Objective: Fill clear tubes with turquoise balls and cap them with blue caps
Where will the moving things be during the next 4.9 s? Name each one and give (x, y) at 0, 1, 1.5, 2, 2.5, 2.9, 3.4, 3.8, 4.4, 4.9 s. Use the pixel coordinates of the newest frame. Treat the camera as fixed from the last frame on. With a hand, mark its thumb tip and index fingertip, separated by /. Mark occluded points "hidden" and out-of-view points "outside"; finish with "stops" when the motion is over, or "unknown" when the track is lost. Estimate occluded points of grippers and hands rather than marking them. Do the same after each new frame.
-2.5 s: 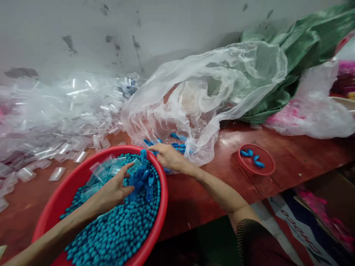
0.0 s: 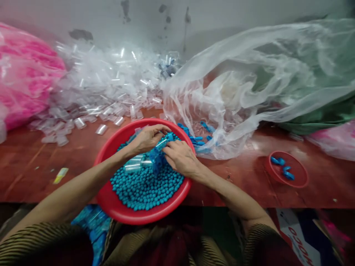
clear plastic tube: hidden (131, 157) (132, 175) (142, 172) (149, 169) (140, 177) (137, 181) (137, 175) (139, 178) (135, 176)
blue cap: hidden hidden hidden hidden hidden hidden hidden (153, 163) (140, 177) (135, 172)
left hand: (161, 136)/(168, 133) (132, 165)/(136, 155) (138, 178)/(136, 165) (142, 185)/(145, 182) (156, 172)/(156, 167) (144, 177)/(144, 171) (141, 181)/(142, 176) (141, 179)/(143, 173) (141, 184)/(148, 164) (138, 177)/(142, 167)
right hand: (163, 156)/(161, 156) (150, 165)/(148, 162) (140, 182)/(143, 174) (159, 165)/(160, 161) (156, 147)/(155, 144) (159, 153)/(156, 150) (161, 171)/(160, 171) (156, 165)/(160, 169) (138, 178)/(152, 185) (135, 176)/(147, 176)

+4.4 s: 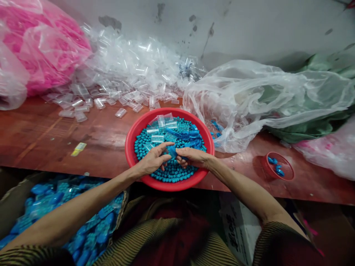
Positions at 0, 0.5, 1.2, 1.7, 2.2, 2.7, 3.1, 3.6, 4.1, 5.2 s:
clear plastic tube: (168, 154) (165, 151) (162, 148) (164, 153) (164, 151) (117, 165) hidden hidden hidden hidden
blue cap: (172, 151) (167, 148) (164, 142) (165, 146) (167, 146) (125, 155) hidden hidden hidden hidden
clear plastic tube: hidden hidden hidden hidden hidden (157, 139) (157, 139) (160, 139) hidden (172, 147)
left hand: (172, 157)/(175, 144) (169, 152)/(170, 145) (168, 148)/(166, 141) (169, 150)/(170, 145) (170, 148)/(169, 141) (125, 160)/(129, 151) (122, 158)/(129, 153) (158, 152)/(159, 153) (175, 155)/(172, 154) (177, 148)/(175, 139)
right hand: (174, 150)/(181, 160) (171, 148)/(176, 153) (158, 166)/(164, 137) (159, 164)/(164, 141) (161, 166)/(168, 133) (174, 156)/(171, 141) (174, 149)/(169, 150) (176, 149)/(175, 151) (182, 153)/(179, 149) (178, 145)/(173, 146)

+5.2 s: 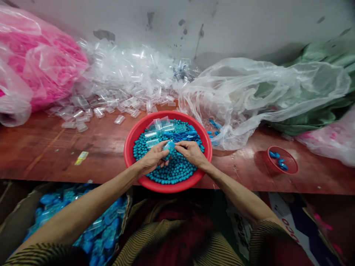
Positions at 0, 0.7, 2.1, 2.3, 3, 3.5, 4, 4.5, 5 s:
clear plastic tube: (169, 149) (167, 152) (109, 163) (108, 163) (103, 167) stops
blue cap: (174, 146) (169, 147) (114, 158) (113, 159) (110, 161) stops
clear plastic tube: hidden hidden (153, 144) (153, 144) (161, 144) (167, 155) (171, 152) (175, 148) (176, 148)
left hand: (173, 150)/(172, 142) (172, 150)/(170, 144) (110, 155)/(109, 149) (128, 146)/(129, 144) (166, 147)/(164, 144) (163, 159)/(164, 157) (170, 159)/(172, 159) (182, 153)/(180, 151) (184, 153)/(178, 150)
right hand: (175, 147)/(171, 148) (178, 144)/(174, 133) (179, 150)/(177, 148) (179, 141)/(176, 141) (178, 144)/(176, 143) (175, 159)/(177, 156) (186, 146)/(183, 143) (189, 142)/(185, 140) (186, 144)/(185, 142)

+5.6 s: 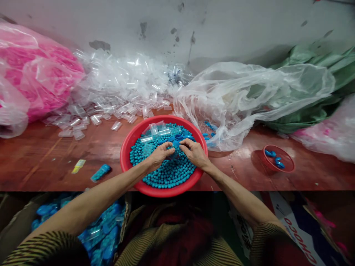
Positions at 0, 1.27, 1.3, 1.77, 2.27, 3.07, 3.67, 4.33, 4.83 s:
clear plastic tube: (171, 149) (170, 152) (170, 152) (165, 153) (167, 155) (123, 155) (112, 165) stops
blue cap: (176, 144) (173, 149) (173, 149) (166, 148) (167, 149) (126, 147) (109, 160) stops
clear plastic tube: hidden hidden hidden hidden hidden (147, 149) (149, 143) (157, 154) (162, 155)
left hand: (179, 149)/(174, 148) (174, 153)/(172, 142) (175, 153)/(173, 143) (171, 151)/(168, 145) unknown
right hand: (181, 145)/(179, 145) (176, 150)/(176, 154) (176, 151)/(176, 155) (176, 147)/(171, 142) (163, 173)/(165, 142) (169, 163)/(166, 151) (161, 143)/(160, 144) (181, 145)/(178, 146) (174, 150)/(174, 149)

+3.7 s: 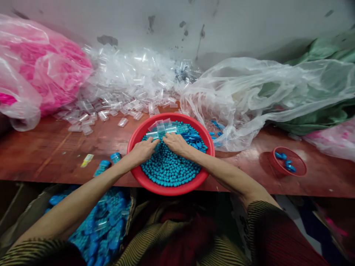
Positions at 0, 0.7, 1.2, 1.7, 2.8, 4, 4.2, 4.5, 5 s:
clear plastic tube: (155, 140) (163, 152) (168, 152) hidden (175, 149) (175, 153) (174, 154) (175, 155) (171, 154)
left hand: (153, 150)/(158, 143) (161, 148)/(168, 143) (171, 154)/(166, 150) (175, 157)/(176, 158) (180, 151)/(178, 142) (179, 155)/(179, 144) (180, 153)/(178, 146) (179, 152)/(178, 146) (177, 150)/(174, 143)
right hand: (168, 141)/(166, 142) (187, 144)/(184, 145) (180, 148)/(180, 147) (187, 148)/(184, 150) (182, 146)/(177, 145) (184, 155)/(178, 152) (181, 152)/(176, 151) (180, 150)/(180, 152) (178, 152)/(176, 152)

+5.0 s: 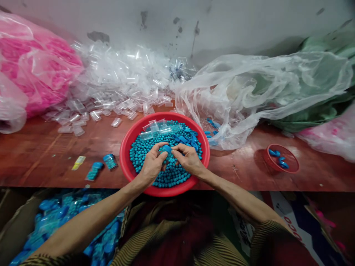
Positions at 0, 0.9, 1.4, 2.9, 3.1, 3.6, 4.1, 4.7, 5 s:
blue cap: (167, 149) (165, 149) (158, 150) hidden hidden hidden hidden hidden hidden
clear plastic tube: hidden hidden hidden (157, 145) (159, 146) (161, 143) (165, 144) (170, 146) (166, 149)
blue cap: hidden hidden hidden (175, 145) (176, 141) (167, 141) (177, 147) (177, 138) (177, 139)
left hand: (171, 151)/(168, 143) (172, 153)/(171, 144) (162, 154)/(163, 149) (161, 147)/(162, 144) (162, 147)/(162, 143) (168, 142)/(163, 137) (163, 154)/(162, 152) (175, 146)/(175, 146) (170, 150)/(169, 149)
right hand: (172, 152)/(170, 152) (160, 168)/(162, 140) (155, 171)/(158, 144) (177, 150)/(175, 146) (175, 146)/(172, 138) (168, 147)/(164, 139) (184, 147)/(181, 146) (179, 142)/(175, 139) (180, 142)/(176, 139)

